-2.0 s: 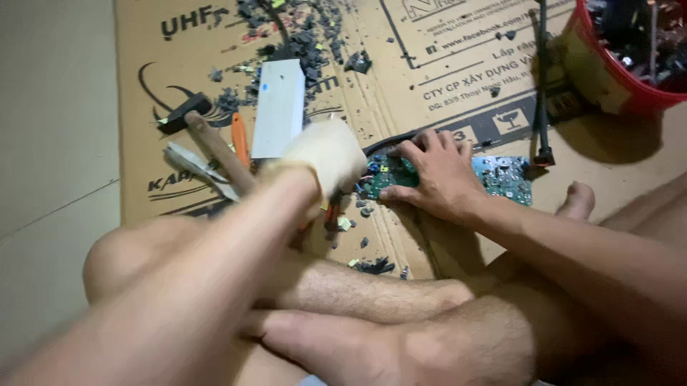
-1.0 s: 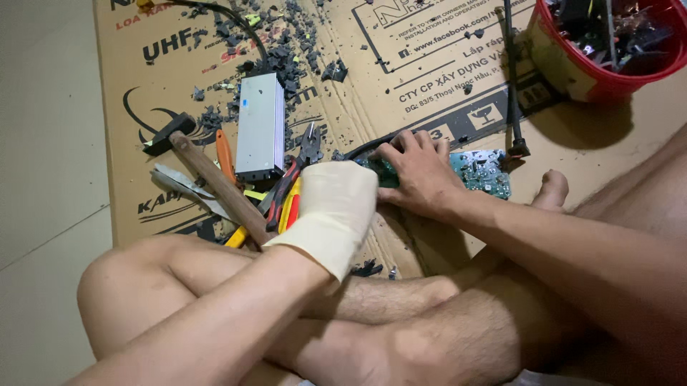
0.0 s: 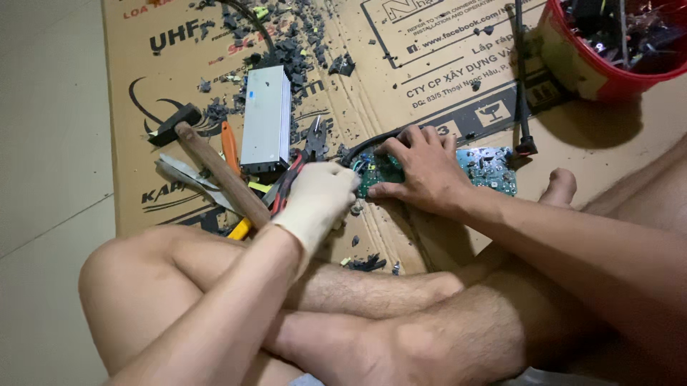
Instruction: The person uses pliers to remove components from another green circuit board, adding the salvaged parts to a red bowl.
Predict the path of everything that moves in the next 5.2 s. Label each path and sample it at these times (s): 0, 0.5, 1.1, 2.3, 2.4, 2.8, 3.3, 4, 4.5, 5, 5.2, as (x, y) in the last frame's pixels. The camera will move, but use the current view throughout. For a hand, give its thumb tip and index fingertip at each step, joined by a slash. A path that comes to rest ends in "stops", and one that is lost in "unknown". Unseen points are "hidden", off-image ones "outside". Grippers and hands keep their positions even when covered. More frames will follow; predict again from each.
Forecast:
wooden-handled screwdriver: (352, 179) (347, 180) (345, 179) (338, 184) (345, 177) (344, 181) (335, 195) (342, 185) (343, 184) (339, 184) (337, 182)
left hand: (355, 180)/(361, 185) (348, 187)/(345, 185) (337, 176)/(331, 181) (344, 189)/(337, 174) (345, 185)/(344, 181) (344, 187)/(342, 189) (341, 195)/(338, 203) (338, 185)/(333, 206) (340, 181)/(339, 206) (334, 176)/(336, 204) (334, 176)/(338, 203)
right hand: (366, 191)/(381, 154) (366, 193)/(380, 154) (365, 193)/(379, 154) (371, 193)/(387, 154) (368, 194)/(386, 152) (369, 214)/(377, 143) (373, 215)/(374, 154) (377, 206)/(384, 149) (376, 199)/(389, 143) (373, 174)/(386, 157) (375, 178)/(373, 159)

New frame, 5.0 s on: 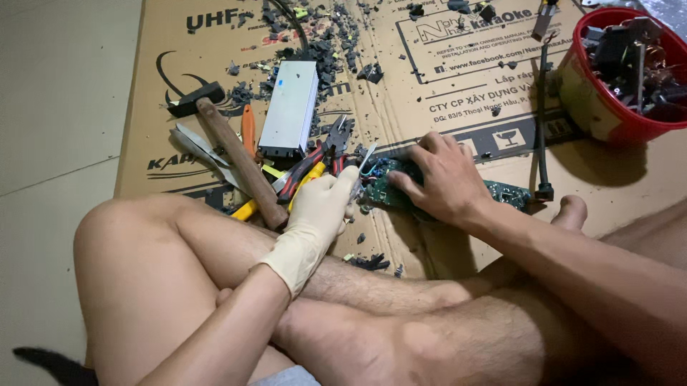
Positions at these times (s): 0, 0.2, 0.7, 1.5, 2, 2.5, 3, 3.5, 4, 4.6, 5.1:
wooden-handled screwdriver: (353, 182) (352, 180) (340, 193) (360, 201) (358, 229) (379, 197) stops
orange-handled paintbrush: (248, 130) (248, 130) (248, 130) (248, 130) (248, 130) (248, 130) (248, 130) (262, 127) (238, 94) (366, 156) (347, 144)
left hand: (354, 169)/(351, 198) (355, 169)/(353, 198) (345, 193)/(340, 194) (363, 208)/(365, 205) (351, 195)/(343, 198) (282, 183)/(280, 186) (252, 162)/(252, 149) (251, 147)/(249, 141) (264, 132)/(250, 113) (389, 159)/(373, 149) (363, 143)/(365, 134)
right hand: (391, 175)/(404, 162) (392, 180)/(392, 162) (392, 178)/(387, 171) (404, 220)/(417, 169) (409, 204)/(432, 150) (447, 210)/(469, 160) (444, 212)/(465, 156) (437, 206)/(459, 156) (441, 192)/(457, 168) stops

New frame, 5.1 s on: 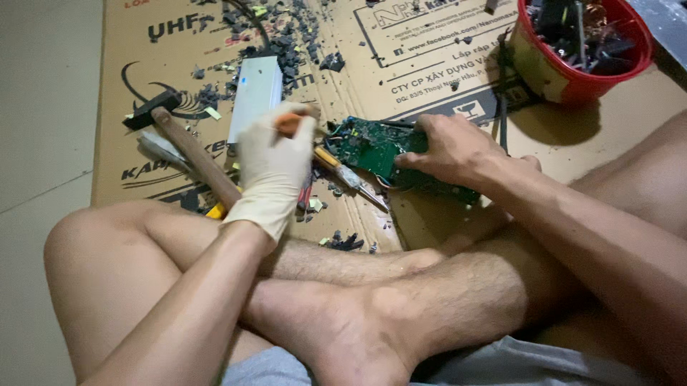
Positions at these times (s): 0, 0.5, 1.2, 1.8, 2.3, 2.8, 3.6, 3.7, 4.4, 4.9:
green circuit board with black cables: (403, 157) (403, 149) (407, 137) (409, 152) (406, 159) (398, 168) (408, 169) (406, 168) (408, 168) (399, 170)
wooden-handled screwdriver: (347, 176) (347, 176) (347, 176) (343, 159) (316, 156) (321, 176) (339, 162) (340, 164) (349, 162) (322, 177)
orange-handled paintbrush: (298, 123) (298, 100) (256, 128) (281, 131) stops
left hand: (316, 122)/(317, 113) (331, 101)/(331, 90) (310, 164)/(312, 151) (332, 162)/(338, 164) (316, 156)/(314, 178) (322, 178)/(329, 172) (330, 162)/(341, 167) (330, 162)/(340, 166) (345, 165)/(350, 171) (321, 179)/(329, 176)
right hand: (402, 160)/(419, 136) (400, 154)/(417, 134) (405, 117)/(432, 129) (402, 132)/(426, 139) (400, 136)/(419, 139) (361, 185)/(388, 146) (356, 182)/(381, 148) (357, 183)/(382, 149) (362, 181)/(386, 149) (368, 186)/(380, 149)

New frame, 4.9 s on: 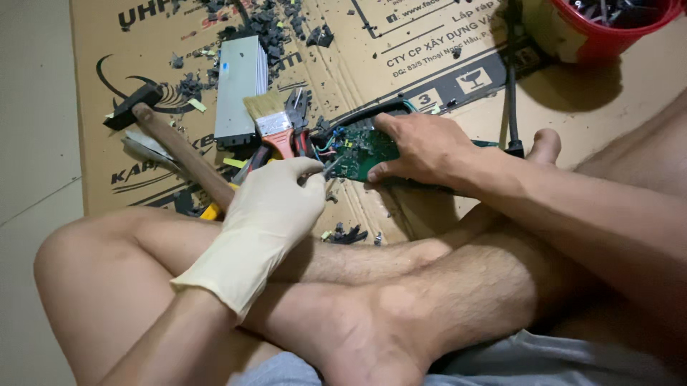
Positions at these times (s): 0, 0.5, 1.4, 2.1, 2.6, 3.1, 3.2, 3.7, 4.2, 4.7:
wooden-handled screwdriver: (320, 173) (335, 150) (349, 148) (348, 144) (349, 157) (350, 168) (348, 175) (347, 162) hidden hidden
left hand: (318, 176)/(327, 170) (326, 153)/(336, 150) (338, 152)/(341, 159) (339, 136)/(354, 135) (348, 120)/(347, 122) (352, 180)/(354, 172) (355, 177)/(355, 170) (344, 167)/(353, 162) (347, 138)/(351, 143) (356, 146)/(349, 156)
right hand: (370, 177)/(381, 135) (369, 174)/(382, 134) (365, 175)/(385, 140) (368, 174)/(391, 144) (370, 173)/(392, 143) (363, 172)/(386, 140) (363, 175)/(387, 139) (365, 175)/(387, 139) (366, 174)/(389, 143) (368, 170)/(391, 144)

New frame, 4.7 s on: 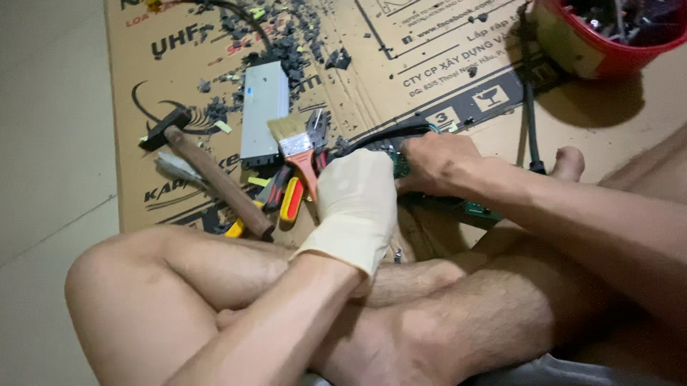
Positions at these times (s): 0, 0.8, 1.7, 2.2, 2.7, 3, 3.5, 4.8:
left hand: (376, 167)/(368, 176) (377, 156)/(377, 152) (378, 184)/(379, 189) (389, 184)/(377, 176) (381, 178)/(377, 173) (371, 191)/(385, 189) (405, 163)/(407, 162) (389, 191)/(393, 183)

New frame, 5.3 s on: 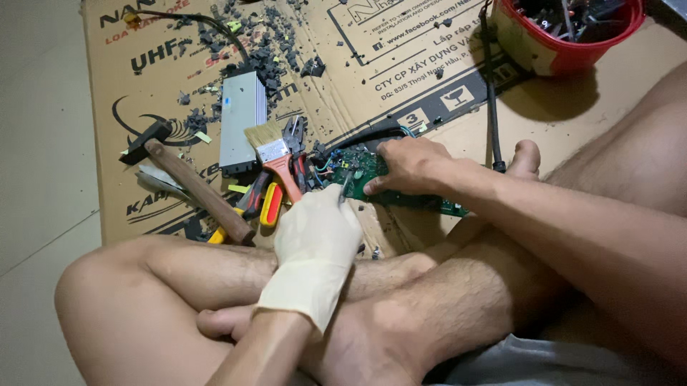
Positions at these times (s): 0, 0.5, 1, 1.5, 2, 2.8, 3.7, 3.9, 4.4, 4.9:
wooden-handled screwdriver: (343, 191) (321, 165) (339, 208) (345, 190) (347, 182) (326, 206) (340, 190) (346, 186) stops
left hand: (342, 204)/(345, 204) (312, 171)/(321, 171) (338, 215)/(346, 208) (342, 205)/(346, 200) (341, 204)/(346, 193) (315, 220)/(326, 212) (338, 201)/(343, 186) (347, 204)/(349, 195) (349, 199)/(343, 198) (343, 198)/(342, 201)
right hand: (364, 189)/(381, 160) (363, 188)/(381, 162) (354, 161)/(373, 161) (372, 152)/(373, 153) (373, 154)/(372, 150) (351, 168)/(377, 160) (371, 157)/(371, 157) stops

